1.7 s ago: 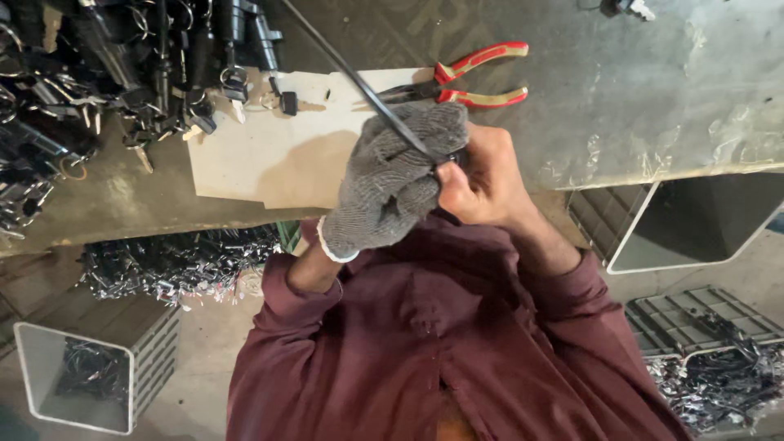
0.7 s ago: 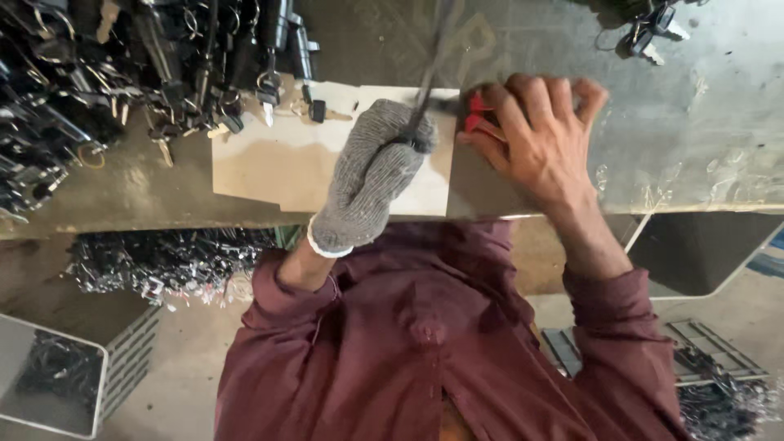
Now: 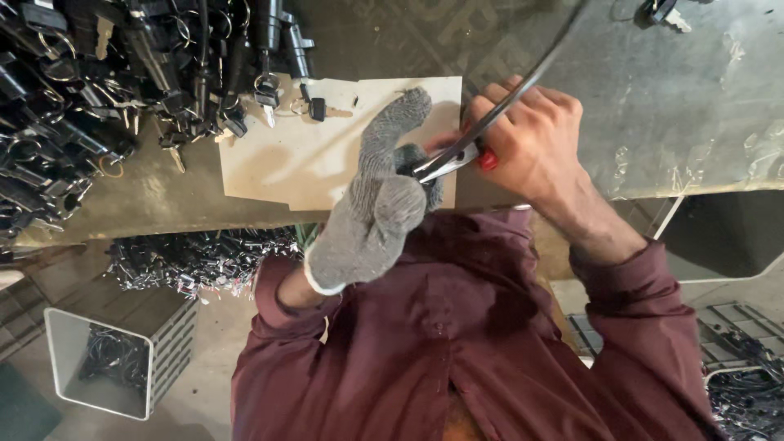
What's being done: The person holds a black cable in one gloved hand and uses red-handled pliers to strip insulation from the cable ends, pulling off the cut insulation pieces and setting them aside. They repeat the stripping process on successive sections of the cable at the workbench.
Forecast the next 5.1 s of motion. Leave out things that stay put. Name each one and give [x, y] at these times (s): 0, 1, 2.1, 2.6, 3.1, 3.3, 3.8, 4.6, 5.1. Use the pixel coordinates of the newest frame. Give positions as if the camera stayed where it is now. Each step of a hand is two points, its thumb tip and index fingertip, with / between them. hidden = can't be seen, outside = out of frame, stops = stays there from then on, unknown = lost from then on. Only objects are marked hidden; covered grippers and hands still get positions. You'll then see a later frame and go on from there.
red-handled long-nose pliers: [480, 152] [487, 161] [478, 170] [463, 124] [502, 68] stops
ignition switch with black cable: [443, 157] [458, 159] [470, 188] [355, 158] hidden hidden hidden hidden hidden
ignition switch with black cable: hidden hidden hidden hidden hidden [587, 76] [431, 209] [601, 243] [422, 124]
left hand: [415, 211]/[416, 169] [459, 198]/[425, 138] [451, 229]/[455, 153] [359, 149]/[337, 98] [434, 138]/[416, 69] [535, 175]/[523, 92] [416, 155]/[427, 131] [548, 266]/[555, 239] [438, 150]/[428, 114]
right hand: [434, 143]/[487, 129] [443, 140]/[489, 139] [423, 165]/[462, 147] [440, 147]/[482, 94] outside [609, 77]/[600, 88] [438, 233]/[437, 218] outside [442, 161]/[444, 122]

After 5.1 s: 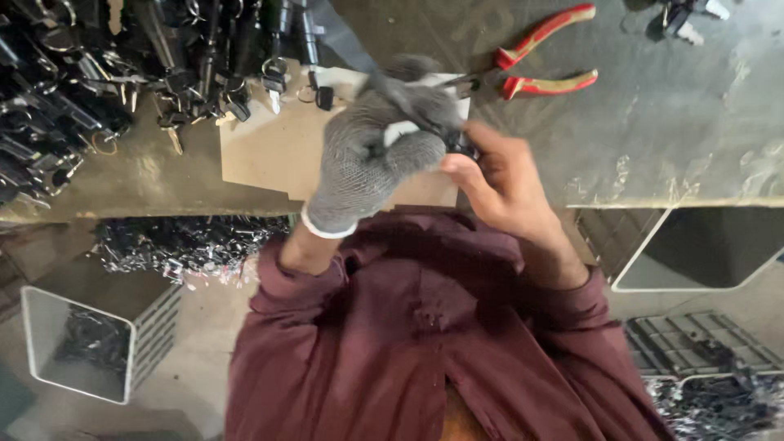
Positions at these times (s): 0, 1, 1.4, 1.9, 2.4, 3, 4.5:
red-handled long-nose pliers: [512, 74] [512, 74] [512, 74] [512, 74] [512, 74] [542, 75] [479, 172]
ignition switch with black cable: [429, 123] [430, 141] [432, 125] [447, 139] [453, 128] [442, 120] [470, 137]
left hand: [444, 151]/[437, 114] [459, 155]/[452, 128] [457, 147]/[441, 99] [460, 185]/[474, 142] [465, 177]/[471, 152] [420, 155]/[437, 127] [428, 167]/[427, 131]
right hand: [445, 161]/[449, 122] [466, 154]/[461, 122] [461, 153]/[468, 119] [475, 165]/[457, 149] [481, 177]/[449, 130] [525, 100]/[550, 67] [456, 180]/[476, 153]

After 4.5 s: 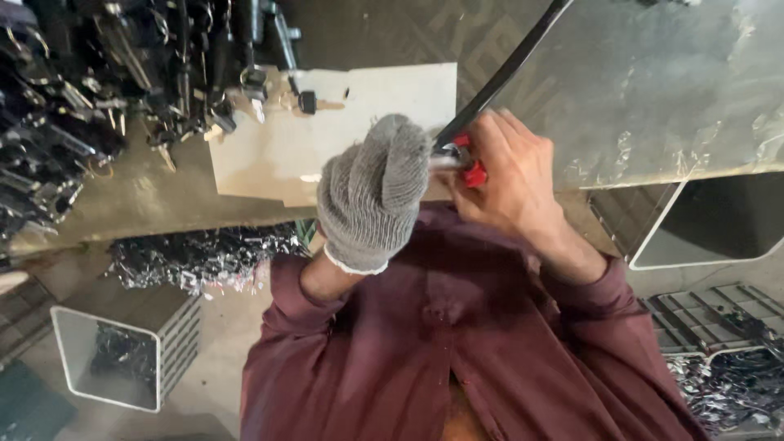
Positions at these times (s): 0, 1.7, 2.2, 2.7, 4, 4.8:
red-handled long-nose pliers: [467, 160] [486, 76] stops
ignition switch with black cable: hidden hidden hidden hidden [417, 201] [579, 215]
left hand: [419, 160]/[411, 123] [505, 167]/[521, 103] [485, 16]/outside [428, 74]/[420, 4] [344, 157]/[365, 96] [511, 233]/[515, 214]

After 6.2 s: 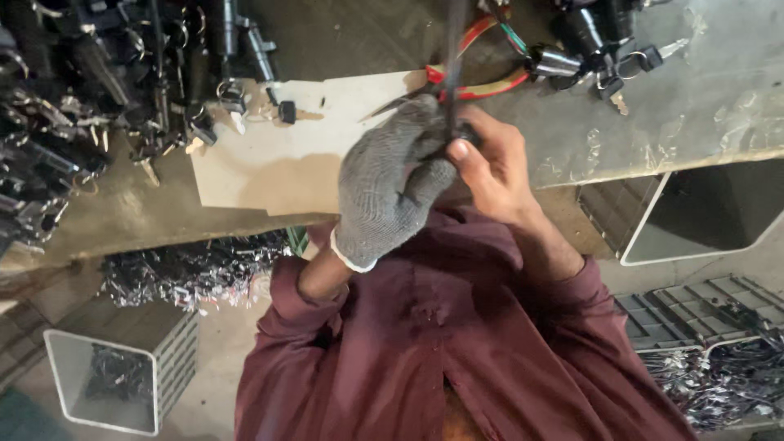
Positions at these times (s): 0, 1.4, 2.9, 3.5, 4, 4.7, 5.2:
red-handled long-nose pliers: [446, 82] [455, 78] [462, 167] [463, 173] [439, 133] [458, 110] [458, 110]
ignition switch with black cable: [451, 113] [385, 117] [455, 142] [459, 192] [350, 145] hidden hidden
ignition switch with black cable: hidden hidden hidden hidden hidden [455, 96] [392, 196]
left hand: [456, 161]/[434, 112] [369, 147]/[383, 120] [401, 183]/[406, 141] [439, 235]/[448, 158] [350, 150]/[323, 91] [453, 156]/[432, 69] [411, 159]/[420, 137]
right hand: [452, 145]/[444, 136] [435, 115]/[473, 56] [457, 166]/[465, 144] [416, 168]/[453, 151] [412, 148]/[444, 106] [473, 161]/[502, 110] [364, 315]/[310, 257]

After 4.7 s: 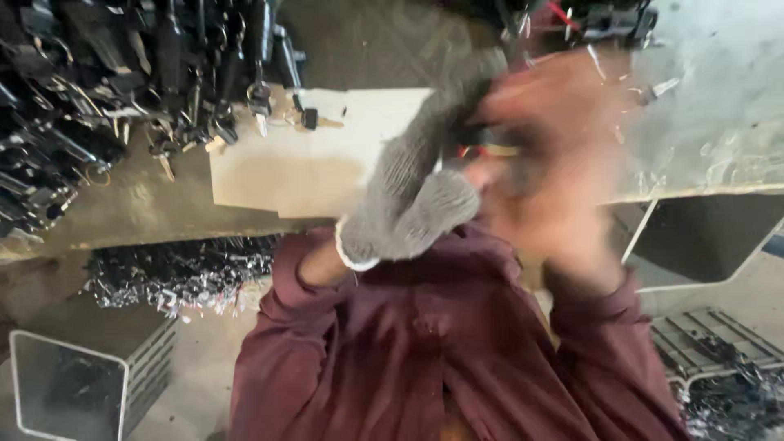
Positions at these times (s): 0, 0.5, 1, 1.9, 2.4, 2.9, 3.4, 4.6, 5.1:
red-handled long-nose pliers: [472, 147] [472, 147] [472, 147] [472, 147] [472, 147] [472, 147] [472, 147] [471, 144] [466, 173]
ignition switch with black cable: [478, 116] [414, 204] [385, 187] [420, 118] [404, 172] [416, 161] [447, 175] [396, 127] [455, 195]
left hand: [474, 170]/[461, 90] [427, 173]/[435, 153] [394, 194]/[400, 186] [412, 156]/[428, 125] [427, 188]/[408, 157] [436, 178]/[415, 140] [458, 206]/[461, 147] [399, 161]/[399, 132] [427, 214]/[435, 179]
right hand: [488, 177]/[519, 132] [395, 309]/[350, 250] [439, 216]/[445, 189] [474, 153]/[479, 132] [443, 180]/[440, 143] [436, 182]/[443, 145] [463, 186]/[445, 174] [453, 162]/[491, 111] [444, 177]/[468, 156]

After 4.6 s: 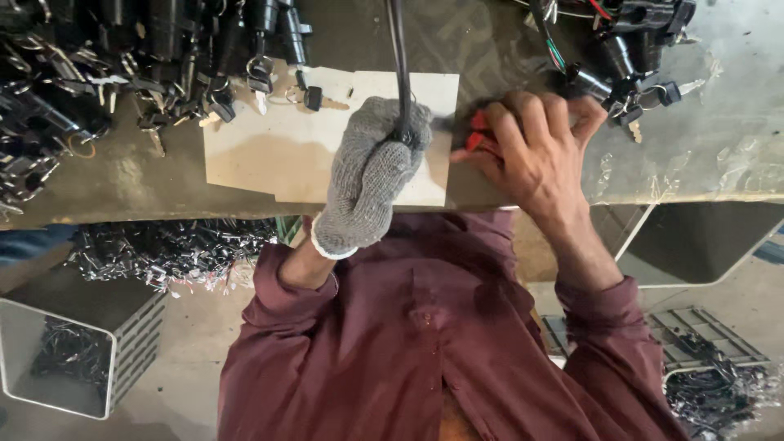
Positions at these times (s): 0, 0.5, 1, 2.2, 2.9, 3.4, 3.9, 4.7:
red-handled long-nose pliers: [480, 135] [475, 165] [482, 167] [485, 181] [489, 111] stops
ignition switch with black cable: [404, 113] [462, 188] [455, 162] [476, 190] hidden hidden hidden hidden
ignition switch with black cable: hidden hidden hidden hidden hidden [644, 140] [455, 215] [505, 201]
left hand: [406, 149]/[407, 118] [432, 207]/[442, 170] [448, 198]/[434, 133] [443, 228]/[466, 164] [346, 112]/[239, 14] [559, 196]/[560, 124] [477, 193]/[493, 125] [471, 212]/[481, 165]
right hand: [459, 153]/[504, 101] [451, 168]/[477, 148] [461, 156]/[479, 137] [445, 170]/[475, 152] unknown

